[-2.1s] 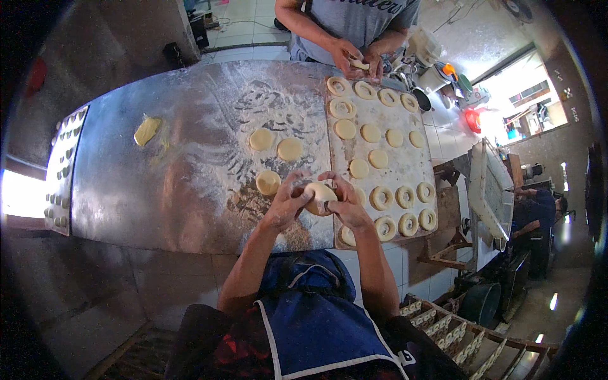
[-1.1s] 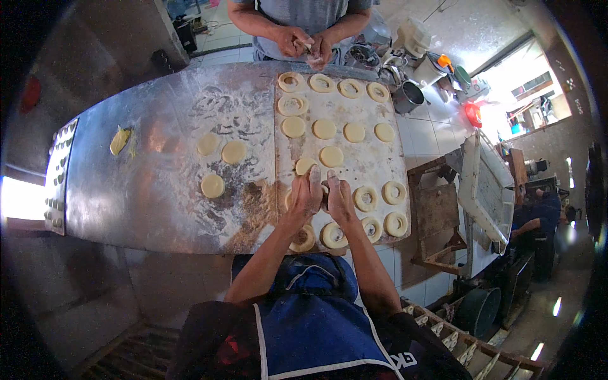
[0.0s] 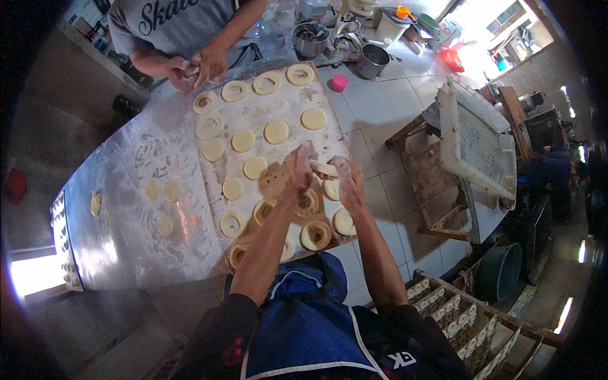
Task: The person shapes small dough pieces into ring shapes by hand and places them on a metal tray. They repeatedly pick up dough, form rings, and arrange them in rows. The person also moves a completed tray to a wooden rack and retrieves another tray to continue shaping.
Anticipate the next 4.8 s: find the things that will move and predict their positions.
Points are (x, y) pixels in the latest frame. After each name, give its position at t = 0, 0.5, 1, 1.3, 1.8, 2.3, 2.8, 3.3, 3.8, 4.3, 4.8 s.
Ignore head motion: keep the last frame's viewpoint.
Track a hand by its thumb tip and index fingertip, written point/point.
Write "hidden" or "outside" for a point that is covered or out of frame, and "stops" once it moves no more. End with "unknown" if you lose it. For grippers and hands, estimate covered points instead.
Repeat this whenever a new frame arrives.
doughnut dough piece: (324, 169) (328, 151) stops
doughnut dough piece: (233, 188) (233, 188) (233, 188) (232, 202) (175, 224) (173, 226) stops
doughnut dough piece: (256, 168) (256, 168) (256, 168) (247, 177) (192, 209) (171, 220) (179, 219) (229, 209) (262, 199) (281, 196) (298, 166)
left hand: (308, 145)/(315, 154) (322, 147)/(316, 139) (233, 189)/(227, 181) (229, 203)/(219, 191) (181, 219)/(174, 211) (174, 219)/(174, 208) (171, 220)/(172, 209) (213, 192)/(229, 195) (252, 183)/(261, 190) (264, 179)/(273, 182) (273, 156)/(275, 157)
right hand: (333, 159)/(328, 167) (339, 161)/(347, 149) (257, 174)/(254, 162) (248, 177)/(249, 168) (199, 203)/(200, 196) (182, 223)/(177, 202) (202, 185)/(197, 201) (229, 187)/(233, 206) (260, 185)/(270, 202) (284, 183)/(292, 201) (298, 175)/(302, 170)

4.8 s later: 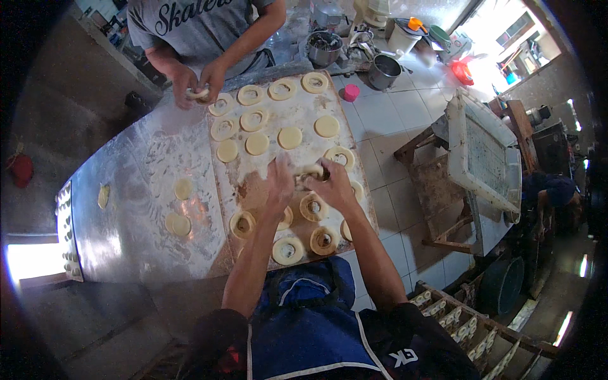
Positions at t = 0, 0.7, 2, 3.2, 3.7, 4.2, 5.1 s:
doughnut dough piece: (183, 188) (183, 188) (180, 232) (236, 209) (263, 194) (272, 182) (268, 182)
left hand: (285, 161)/(287, 162) (249, 176)/(240, 166) (173, 238)/(170, 225) (223, 194)/(237, 199) (248, 180)/(253, 180) (266, 177)/(259, 170) (187, 227)/(186, 218)
right hand: (310, 181)/(314, 176) (313, 197)/(315, 180) (183, 214)/(186, 221) (236, 198)/(250, 213) (265, 190)/(271, 194) (288, 205)/(290, 185) (199, 232)/(197, 219)

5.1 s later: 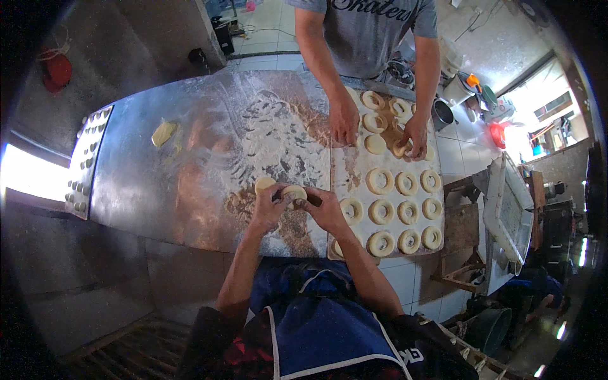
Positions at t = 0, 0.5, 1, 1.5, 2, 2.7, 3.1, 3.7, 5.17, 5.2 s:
doughnut dough piece: (294, 193) (283, 198) (294, 200) (323, 200) (351, 201) (350, 177) stops
doughnut dough piece: (282, 155) (282, 155) (282, 155) (282, 155) (282, 155) (282, 155) (269, 161) (288, 179) (310, 192) (311, 193)
left hand: (290, 196)/(288, 187) (280, 200)/(282, 194) (284, 193)/(286, 191) (312, 186)/(312, 185) (338, 182)/(342, 188) (334, 168)/(329, 161) (294, 160)/(290, 146) (287, 182)/(285, 177) (288, 179)/(306, 178) (295, 179)/(312, 179)
right hand: (301, 205)/(301, 191) (286, 201)/(294, 181) (313, 187)/(302, 199) (327, 185)/(325, 204) (354, 188)/(354, 206) (362, 194)/(375, 172) (352, 205)/(357, 187) (294, 187)/(296, 178) (319, 177)/(317, 202) (322, 177)/(317, 200)

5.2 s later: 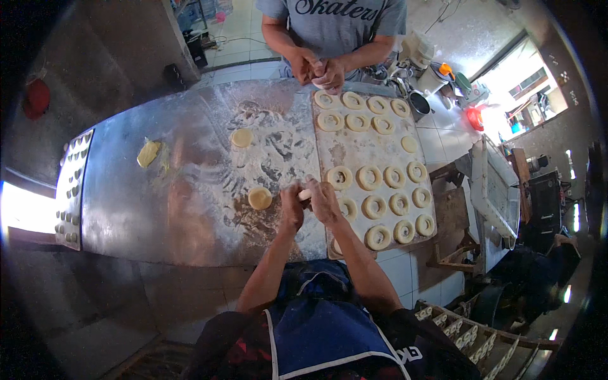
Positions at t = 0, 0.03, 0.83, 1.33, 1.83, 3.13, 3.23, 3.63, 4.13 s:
doughnut dough piece: (259, 198) (259, 198) (259, 198) (259, 198) (259, 198) (268, 204) (266, 205) (271, 216) (278, 204)
doughnut dough piece: (305, 194) (306, 194) (338, 183) (345, 170) (337, 149) stops
left hand: (281, 183)/(298, 181) (287, 183)/(304, 181) (318, 168)/(328, 171) (328, 158)/(334, 167) (319, 136)/(311, 136) (265, 210)/(263, 204) (264, 210)/(261, 204) (263, 219)/(258, 202) (259, 192)/(269, 199)
right hand: (311, 179)/(311, 203) (315, 178)/(312, 201) (343, 170)/(341, 192) (350, 158)/(351, 179) (345, 153)/(352, 137) (271, 211)/(272, 200) (268, 212)/(270, 193) (272, 198)/(266, 192) (284, 185)/(281, 209)

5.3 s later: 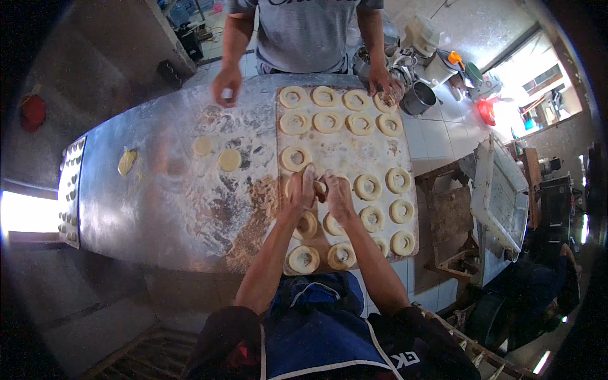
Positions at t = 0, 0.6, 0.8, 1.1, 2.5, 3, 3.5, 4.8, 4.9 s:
doughnut dough piece: (319, 186) (330, 161) stops
doughnut dough piece: (229, 160) (232, 157) (234, 158) (234, 164) (229, 215) (278, 208) (351, 183) (398, 160) (397, 169)
left hand: (308, 172)/(308, 168) (237, 163)/(228, 151) (231, 162)/(223, 148) (237, 171)/(232, 159) (219, 200)/(232, 203) (273, 189)/(284, 195) (343, 173)/(339, 176) (394, 158)/(389, 144) (395, 159)/(390, 145)
right hand: (322, 174)/(320, 185) (348, 200)/(355, 184) (312, 208)/(314, 192) (267, 207)/(268, 192) (238, 196)/(240, 218) (286, 193)/(285, 211) (352, 177)/(351, 193) (413, 184)/(417, 175) (418, 200)/(423, 193)

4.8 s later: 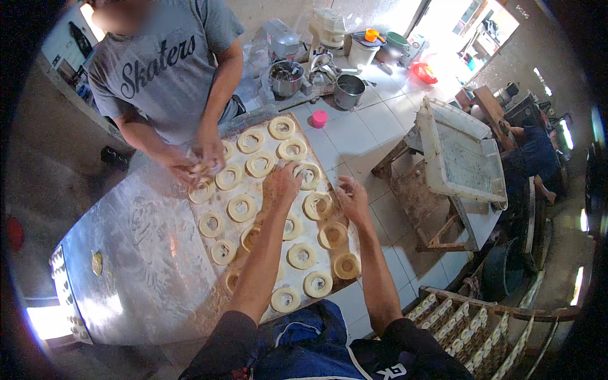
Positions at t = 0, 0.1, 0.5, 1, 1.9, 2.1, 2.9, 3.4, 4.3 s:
floured baking tray: (271, 211) (271, 211) (270, 222) (270, 215) (255, 214) (258, 224) (261, 258) (225, 337) (317, 353)
left hand: (304, 174)/(295, 162) (303, 176)/(294, 164) (219, 309)/(216, 303) (229, 299)/(227, 294) (221, 308)/(217, 304) (221, 312)/(216, 308) (259, 354)/(258, 349) outside/(334, 378) (355, 251)/(355, 255)
right hand: (337, 190)/(340, 179) (350, 204)/(353, 193) (364, 245)/(363, 248) (369, 221)/(363, 216) (354, 237)/(353, 231) (360, 243)/(357, 242) (376, 250)/(370, 252) (265, 244)/(260, 242) (206, 326)/(217, 328)

